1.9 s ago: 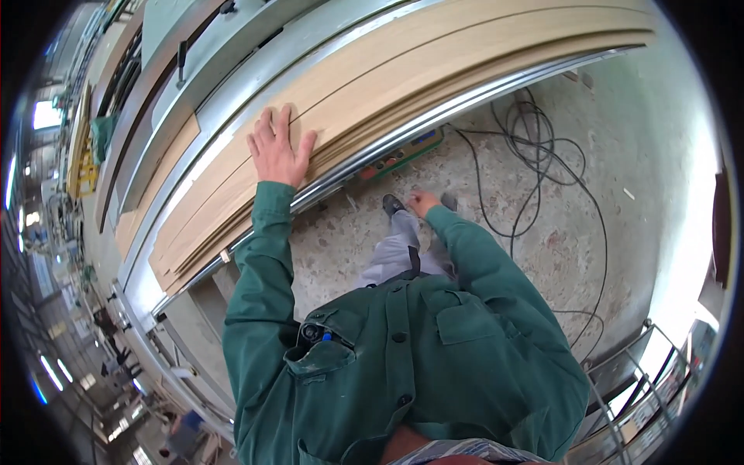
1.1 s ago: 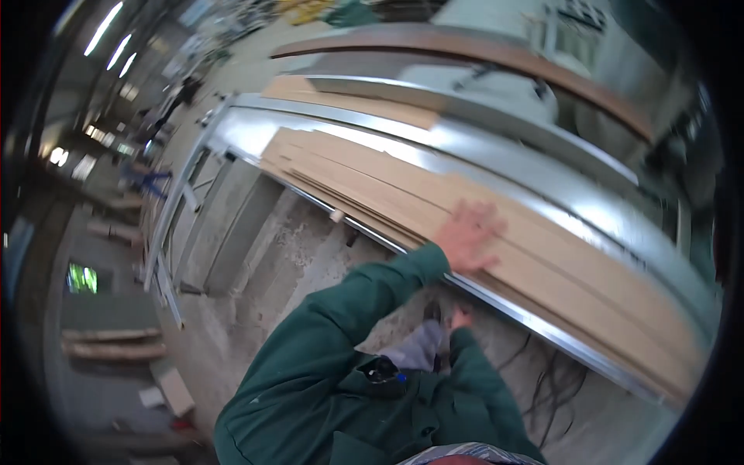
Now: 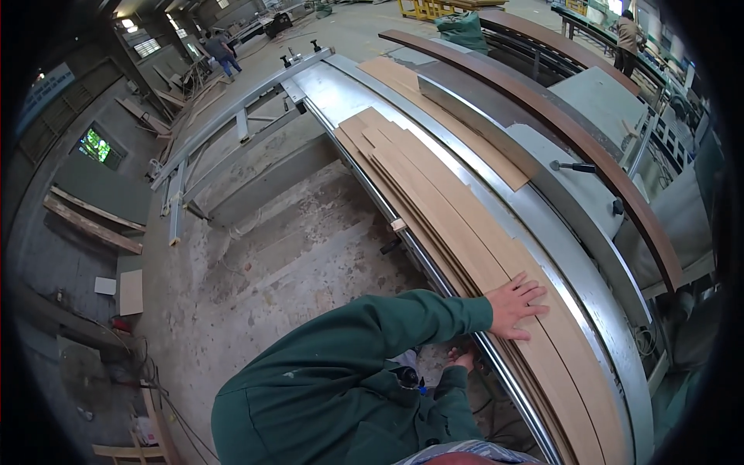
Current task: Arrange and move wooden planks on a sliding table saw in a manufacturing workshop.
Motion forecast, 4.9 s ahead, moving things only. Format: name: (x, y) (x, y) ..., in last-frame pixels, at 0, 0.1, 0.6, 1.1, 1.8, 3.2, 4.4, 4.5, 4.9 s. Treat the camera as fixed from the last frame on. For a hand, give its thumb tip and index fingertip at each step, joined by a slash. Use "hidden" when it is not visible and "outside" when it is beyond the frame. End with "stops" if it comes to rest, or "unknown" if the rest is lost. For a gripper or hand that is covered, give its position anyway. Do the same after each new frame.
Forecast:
long light wooden plank: (511, 258) (511, 258) (511, 258) (511, 258) (587, 319) (597, 372) (596, 286) (593, 284) (591, 268)
left hand: (526, 338)/(546, 308) (527, 340)/(547, 310) (528, 343)/(549, 313) (526, 333)/(543, 298) (534, 323)/(545, 296) (526, 283)/(558, 264) (542, 265)/(549, 245) (532, 266)/(547, 238) (521, 234)/(549, 222)
right hand: (471, 349)/(465, 346) (474, 348)/(465, 348) (467, 383)/(467, 378) (578, 394)/(601, 378) (573, 395)/(592, 389) (609, 375)/(600, 385) (619, 367)/(614, 379) (620, 368)/(615, 380) (627, 372)/(621, 386)

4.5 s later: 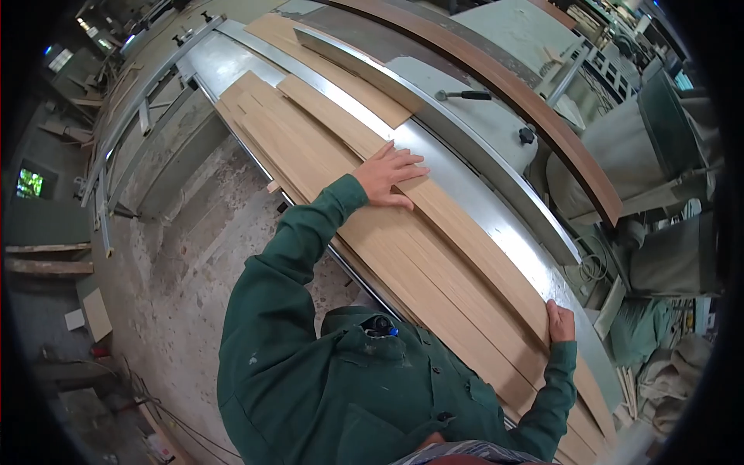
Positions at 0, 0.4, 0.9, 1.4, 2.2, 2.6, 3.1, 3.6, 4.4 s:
long light wooden plank: (456, 229) (457, 209) (468, 212) (472, 183) (481, 171) (476, 171) (466, 163) (459, 158) (456, 146)
left hand: (412, 204)/(426, 171) (398, 170)/(427, 154) (427, 180)/(443, 177) (410, 120)/(377, 110) (413, 102)/(391, 97) (406, 99)/(383, 94) (396, 95)/(375, 91) (392, 91)/(369, 88) (387, 83)/(365, 79)
right hand: (550, 302)/(548, 313) (560, 305)/(557, 319) (548, 334)/(558, 305) (564, 320)/(568, 310) (569, 308)/(579, 304) (566, 306)/(576, 300) (564, 300)/(575, 290) (562, 295)/(572, 287) (573, 260)/(579, 247)

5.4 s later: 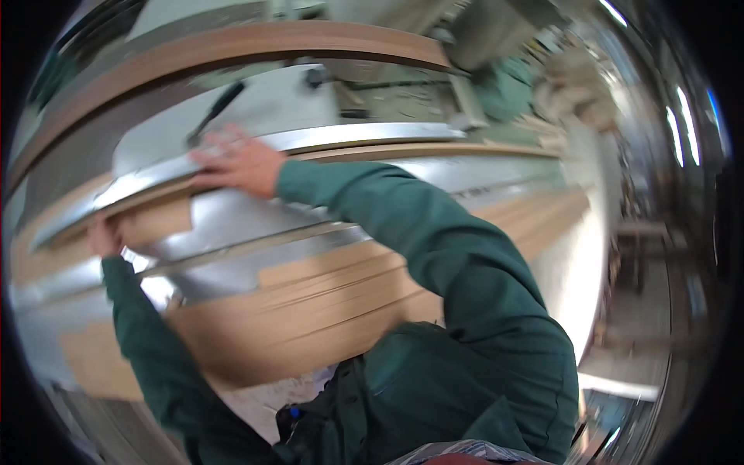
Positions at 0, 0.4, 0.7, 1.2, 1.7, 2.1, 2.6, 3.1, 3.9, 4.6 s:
long light wooden plank: (305, 157) (291, 156) (241, 161) (213, 170) (208, 171) (195, 172) (190, 170) (169, 181) (196, 177) (205, 168)
left hand: (110, 212)/(110, 211) (112, 217)/(107, 207) (130, 180)/(122, 194) (116, 188)/(107, 201) (112, 192)/(115, 194) (107, 193)/(100, 202) (101, 192)/(97, 201) (87, 206)/(82, 210) (139, 182)/(136, 188) (114, 185)/(118, 190)
right hand: (226, 179)/(194, 181) (228, 174)/(194, 176) (258, 157)/(223, 158) (236, 166)/(199, 167) (212, 171)/(184, 173) (204, 177)/(177, 173) (192, 177)/(165, 175) (166, 187)/(140, 186) (158, 188)/(134, 188) (277, 160)/(236, 155)

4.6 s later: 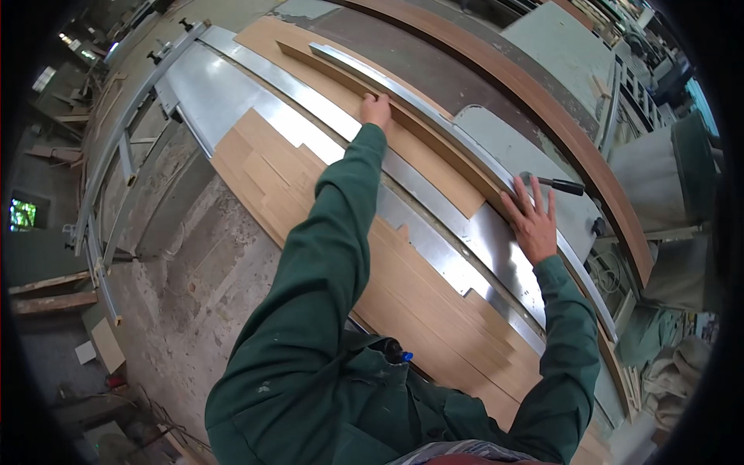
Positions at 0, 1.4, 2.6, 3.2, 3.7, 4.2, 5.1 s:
long light wooden plank: (471, 172) (422, 129) (453, 153) (434, 136) (412, 127) (403, 114) (413, 124)
left hand: (386, 94)/(381, 99) (334, 64)/(335, 71) (390, 96)/(370, 97) (362, 80)/(346, 82) (344, 70)/(331, 74) (327, 61)/(325, 66) (371, 86)/(354, 86)
right hand: (517, 224)/(504, 193) (459, 165)/(440, 136) (529, 231)/(516, 203) (506, 205)/(485, 174) (487, 186)/(463, 155) (463, 162)/(442, 137) (450, 149)/(431, 126)

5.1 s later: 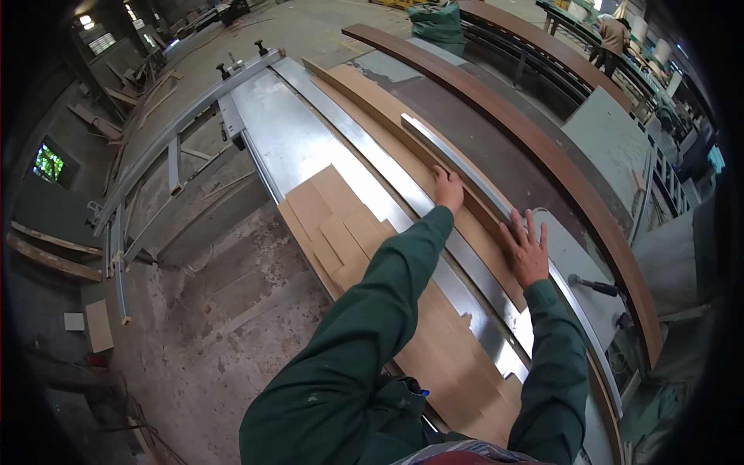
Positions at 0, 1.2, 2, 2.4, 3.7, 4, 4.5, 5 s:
long light wooden plank: (486, 217) (485, 216) (465, 194) (458, 185) (439, 166) (441, 175) (457, 184) (475, 210)
left hand: (453, 172)/(435, 166) (425, 143)/(407, 139) (402, 128)/(386, 126) (394, 121)/(383, 121) (380, 106)/(371, 108) (412, 137)/(404, 136) (472, 194)/(452, 188) (460, 186)/(440, 178)
right hand: (516, 247)/(504, 224) (545, 288)/(532, 263) (541, 279)/(526, 255) (533, 268)/(518, 245) (512, 242)/(497, 219) (506, 237)/(492, 214) (495, 226)/(483, 206) (552, 307)/(544, 284)

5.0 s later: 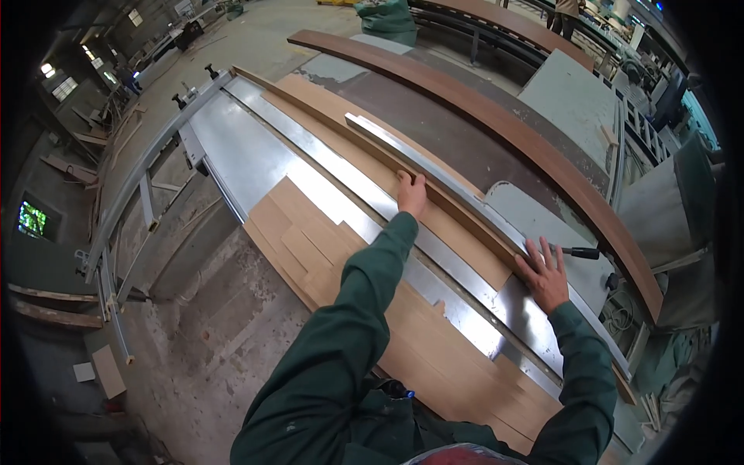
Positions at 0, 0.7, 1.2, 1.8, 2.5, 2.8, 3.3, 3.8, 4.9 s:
long light wooden plank: (432, 193) (424, 187) (431, 195) (462, 212) (437, 194) (428, 187) (405, 173) (445, 203) (415, 176)
left hand: (415, 172)/(395, 168) (379, 151)/(373, 152) (372, 145)/(378, 152) (425, 182)/(411, 179) (401, 160)/(384, 160) (389, 151)/(373, 152) (370, 142)/(359, 142) (449, 197)/(428, 189) (396, 155)/(376, 153)
right hand: (531, 276)/(517, 255) (500, 247)/(481, 227) (475, 231)/(460, 209) (529, 278)/(515, 254) (544, 290)/(532, 267) (533, 278)/(518, 254) (515, 259)/(496, 237) (518, 273)/(506, 250) (532, 276)/(517, 253)

